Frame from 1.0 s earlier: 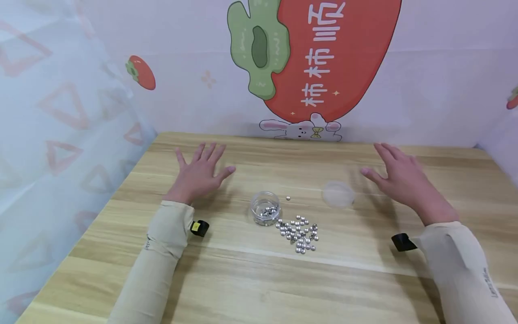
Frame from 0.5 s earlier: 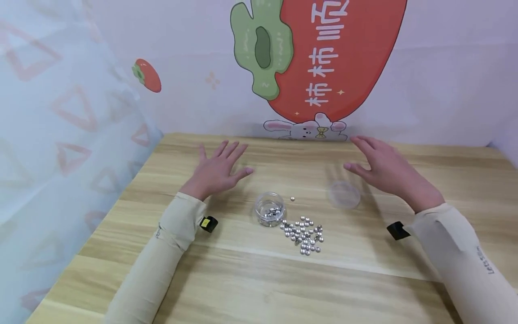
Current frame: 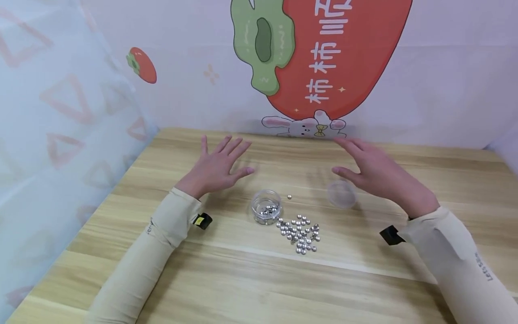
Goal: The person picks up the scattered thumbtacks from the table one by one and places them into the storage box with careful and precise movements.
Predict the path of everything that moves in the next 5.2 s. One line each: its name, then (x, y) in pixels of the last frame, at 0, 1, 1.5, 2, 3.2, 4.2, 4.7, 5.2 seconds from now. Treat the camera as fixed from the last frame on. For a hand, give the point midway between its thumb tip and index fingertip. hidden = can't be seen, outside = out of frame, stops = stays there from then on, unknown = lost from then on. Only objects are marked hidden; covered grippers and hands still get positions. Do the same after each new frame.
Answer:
silver thumbtack: (304, 218) (304, 218) (304, 218) (304, 217) (270, 192) hidden hidden hidden
left hand: (248, 156) (267, 181) (265, 199) (266, 207) (265, 212) stops
right hand: (331, 157) (306, 189) (304, 208) (301, 219) (275, 205) (284, 191) (287, 198) (285, 197)

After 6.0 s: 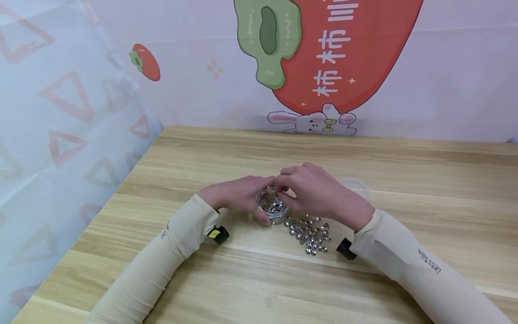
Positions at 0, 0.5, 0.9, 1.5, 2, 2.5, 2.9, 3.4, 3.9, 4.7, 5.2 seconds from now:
silver thumbtack: hidden hidden hidden (315, 220) (314, 219) (293, 198) (282, 196) hidden hidden hidden hidden
silver thumbtack: (308, 215) (308, 215) (308, 215) (308, 215) (308, 215) (308, 215) hidden hidden hidden (307, 215) (287, 199)
right hand: (276, 197) (274, 196) (293, 203) (316, 221) (314, 219) (291, 201) (280, 200) (275, 192) (296, 204) (306, 217) (285, 202)

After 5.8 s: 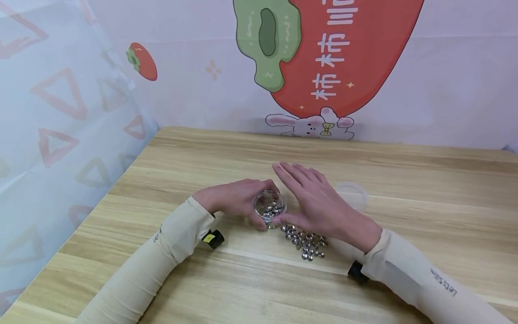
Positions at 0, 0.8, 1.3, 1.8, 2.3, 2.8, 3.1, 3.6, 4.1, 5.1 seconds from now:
silver thumbtack: hidden hidden (308, 225) (303, 216) (280, 205) hidden hidden hidden hidden hidden
silver thumbtack: hidden hidden hidden hidden hidden hidden hidden hidden (310, 234) (304, 214)
right hand: (270, 195) (300, 215) (309, 228) (304, 220) (278, 209) (270, 197) (272, 200) (299, 223) (311, 236) (300, 216)

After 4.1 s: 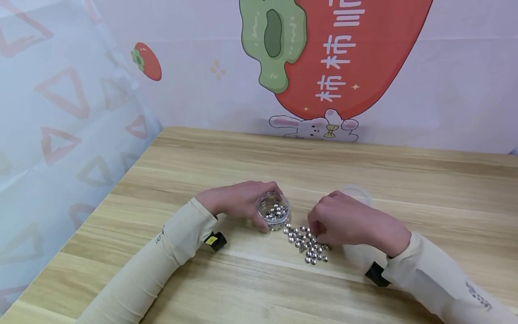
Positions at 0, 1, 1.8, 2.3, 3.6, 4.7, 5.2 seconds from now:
silver thumbtack: (315, 237) (309, 216) hidden hidden hidden hidden hidden
right hand: (316, 239) (305, 218) (282, 208) (304, 225) (291, 213) (290, 214) (299, 229)

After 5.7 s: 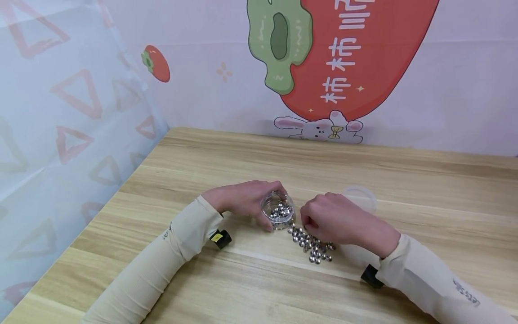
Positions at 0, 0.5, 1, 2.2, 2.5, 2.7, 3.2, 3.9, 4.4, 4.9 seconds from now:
silver thumbtack: (305, 228) (290, 207) hidden hidden hidden hidden hidden hidden hidden hidden
silver thumbtack: hidden hidden hidden (311, 235) (311, 234) (305, 219) (288, 202) hidden hidden hidden
right hand: (306, 227) (290, 212) (277, 210) (313, 235) (313, 233) (305, 222) (283, 203) (296, 208) (318, 235) (322, 236)

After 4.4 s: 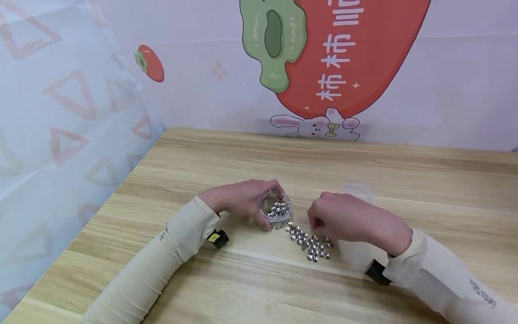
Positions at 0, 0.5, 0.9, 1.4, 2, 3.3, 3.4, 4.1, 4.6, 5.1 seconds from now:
silver thumbtack: hidden (311, 238) (312, 233) (290, 202) hidden hidden hidden hidden hidden hidden
silver thumbtack: hidden hidden hidden hidden hidden (304, 232) (303, 227) (285, 203) hidden hidden
right hand: (315, 233) (319, 235) (316, 231) (289, 206) (281, 199) (309, 232) (307, 228) (276, 207) (276, 206) (294, 230)

